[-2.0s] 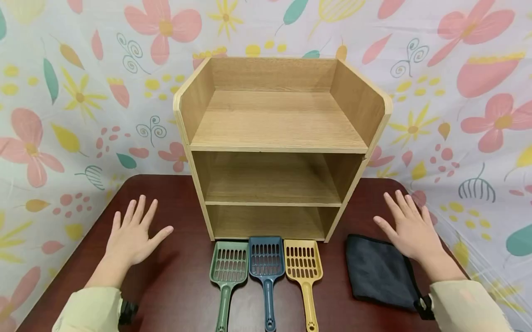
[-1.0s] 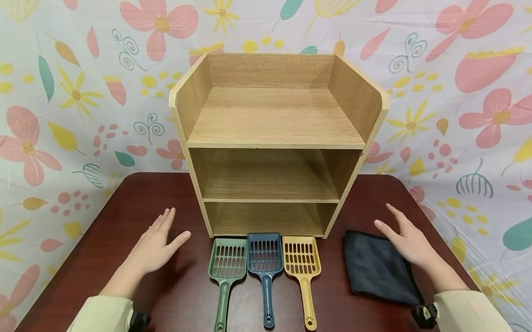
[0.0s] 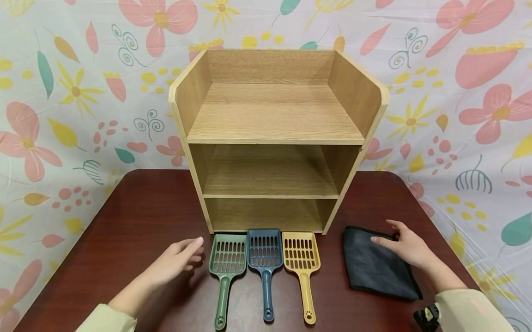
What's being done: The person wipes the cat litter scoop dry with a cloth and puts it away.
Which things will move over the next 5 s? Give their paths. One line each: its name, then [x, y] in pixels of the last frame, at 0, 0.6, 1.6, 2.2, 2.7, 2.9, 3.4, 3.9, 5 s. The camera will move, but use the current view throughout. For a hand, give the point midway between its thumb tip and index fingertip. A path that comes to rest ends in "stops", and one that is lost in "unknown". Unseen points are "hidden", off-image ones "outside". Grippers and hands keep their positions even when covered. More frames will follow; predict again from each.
green litter scoop: [228, 264] [228, 265] [220, 264] [216, 256] [224, 240] [231, 238] [253, 234] [273, 235] [281, 242]
dark gray cloth with pink lining: [378, 263] [378, 263] [376, 256] [374, 253] [369, 251] [364, 249] [339, 239] [319, 242] [310, 244]
left hand: [209, 240] [220, 267] [220, 287] [209, 268] [213, 250] [218, 247] [240, 242] [259, 241] [270, 247]
right hand: [389, 229] [399, 237] [392, 234] [390, 224] [378, 223] [373, 221] [349, 213] [320, 214] [313, 224]

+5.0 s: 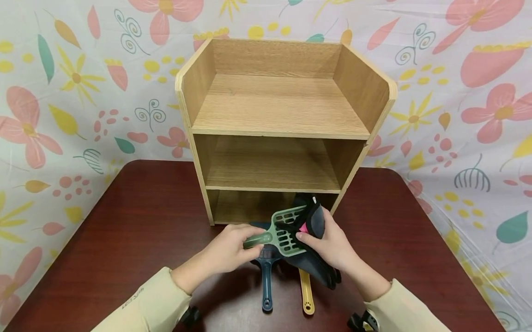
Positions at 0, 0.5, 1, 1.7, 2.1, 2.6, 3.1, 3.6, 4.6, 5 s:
green litter scoop: [283, 234] [280, 234] [282, 236] [282, 238] [284, 246] [285, 248] [285, 242] [285, 247] [284, 224] [287, 219]
dark gray cloth with pink lining: [312, 237] [304, 230] [311, 233] [321, 235] [306, 231] [296, 229] [310, 229] [301, 229] [317, 221] [316, 228]
left hand: [272, 239] [270, 239] [272, 240] [267, 238] [272, 239] [276, 237] [272, 235] [276, 235] [271, 223] [275, 222]
right hand: [315, 218] [313, 219] [314, 219] [322, 220] [305, 224] [293, 226] [306, 224] [297, 224] [322, 212] [323, 215]

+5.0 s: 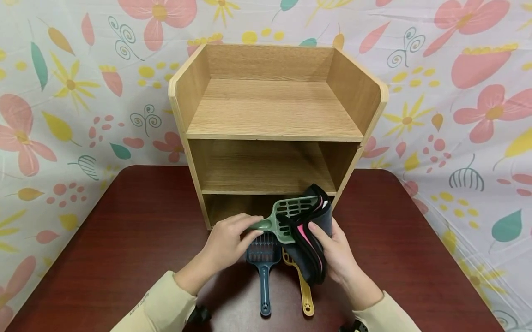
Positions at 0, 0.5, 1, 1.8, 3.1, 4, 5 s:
green litter scoop: [283, 222] [288, 222] [292, 216] [289, 234] [286, 236] [281, 239] [285, 254]
dark gray cloth with pink lining: [313, 231] [316, 225] [307, 231] [325, 228] [319, 232] [327, 232] [298, 238]
left hand: [271, 226] [282, 236] [288, 239] [278, 247] [273, 243] [265, 242] [276, 244]
right hand: [319, 217] [329, 212] [321, 216] [342, 214] [319, 230] [325, 228] [299, 236]

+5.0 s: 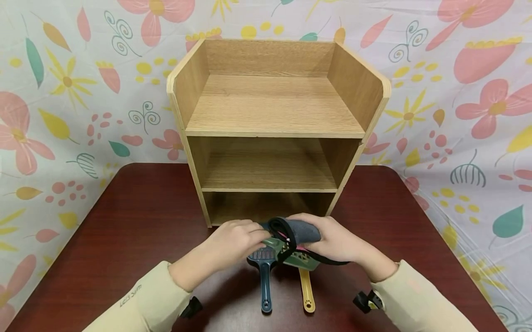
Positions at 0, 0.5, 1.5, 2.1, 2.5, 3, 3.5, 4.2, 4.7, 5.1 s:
green litter scoop: [286, 252] [288, 248] [285, 225] [290, 216] [295, 215] [293, 219] [292, 226] [283, 226] [267, 207] [250, 178]
dark gray cloth with pink lining: [298, 235] [315, 234] [325, 233] [318, 227] [316, 229] [321, 229] [327, 229] [351, 230] [364, 235] [366, 236]
left hand: [277, 241] [274, 240] [267, 228] [285, 235] [287, 240] [283, 244] [273, 240] [260, 232] [235, 216] [210, 193]
right hand: [300, 234] [310, 229] [324, 230] [323, 213] [320, 215] [328, 215] [331, 219] [353, 221] [368, 228] [371, 229]

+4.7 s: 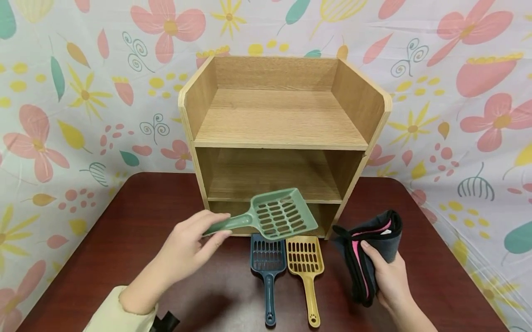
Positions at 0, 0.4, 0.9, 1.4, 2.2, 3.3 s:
green litter scoop: [271, 217] [254, 188] [238, 155] [227, 134] [223, 123] [226, 107]
left hand: [239, 225] [216, 202] [203, 172] [200, 153] [217, 153] [233, 133]

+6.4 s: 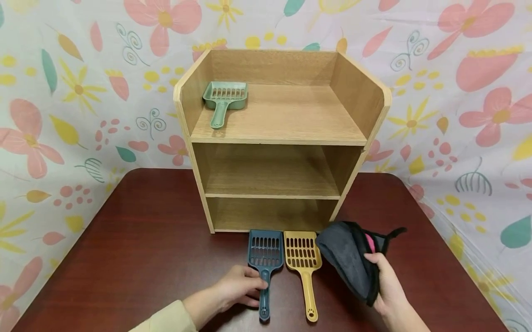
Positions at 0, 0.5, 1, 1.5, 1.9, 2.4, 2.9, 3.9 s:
blue litter scoop: [265, 259] [253, 258] [245, 250] [250, 235] [266, 240] [281, 250] [272, 239] [283, 250]
dark gray cloth with pink lining: hidden hidden [353, 256] [350, 247] [340, 237] [313, 222] [299, 229] [315, 246]
left hand: [274, 284] [251, 283] [235, 257] [237, 247] [251, 243] [263, 249] [265, 241] [267, 238]

